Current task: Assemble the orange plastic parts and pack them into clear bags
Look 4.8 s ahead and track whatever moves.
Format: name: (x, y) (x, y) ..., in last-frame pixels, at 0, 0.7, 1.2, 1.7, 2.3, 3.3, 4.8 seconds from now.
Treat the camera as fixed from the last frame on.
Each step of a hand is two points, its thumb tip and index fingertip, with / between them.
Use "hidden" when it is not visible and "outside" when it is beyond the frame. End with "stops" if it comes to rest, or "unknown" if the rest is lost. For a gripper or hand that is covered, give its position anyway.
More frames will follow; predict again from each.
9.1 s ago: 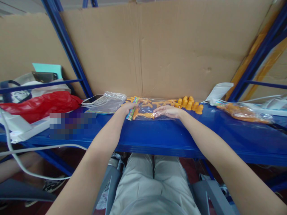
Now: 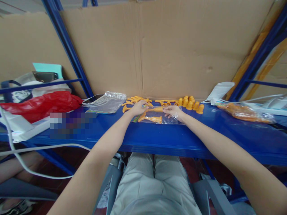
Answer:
right hand: (163, 111)/(163, 112) (162, 111)/(160, 108) (161, 114)/(160, 113) (159, 118)/(160, 117) (159, 120)/(160, 120) (154, 120)/(156, 120) (182, 102)/(179, 101)

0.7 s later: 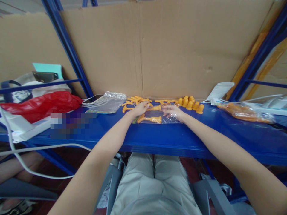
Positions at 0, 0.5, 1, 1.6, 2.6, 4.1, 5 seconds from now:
left hand: (149, 105)/(151, 103) (151, 108)/(153, 108) stops
right hand: (162, 111)/(160, 108) (161, 114)/(160, 113) (159, 118)/(160, 116) (159, 120)/(160, 120) (153, 120)/(156, 120) (182, 102)/(179, 101) (177, 107)/(172, 104)

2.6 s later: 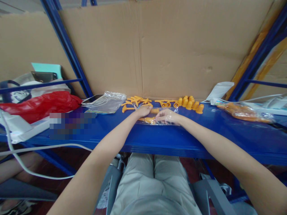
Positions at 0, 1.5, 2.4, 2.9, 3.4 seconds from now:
right hand: (153, 120)/(156, 120) (182, 102)/(178, 101) (176, 107)/(172, 104) (177, 106)/(173, 103) (173, 100)/(175, 101)

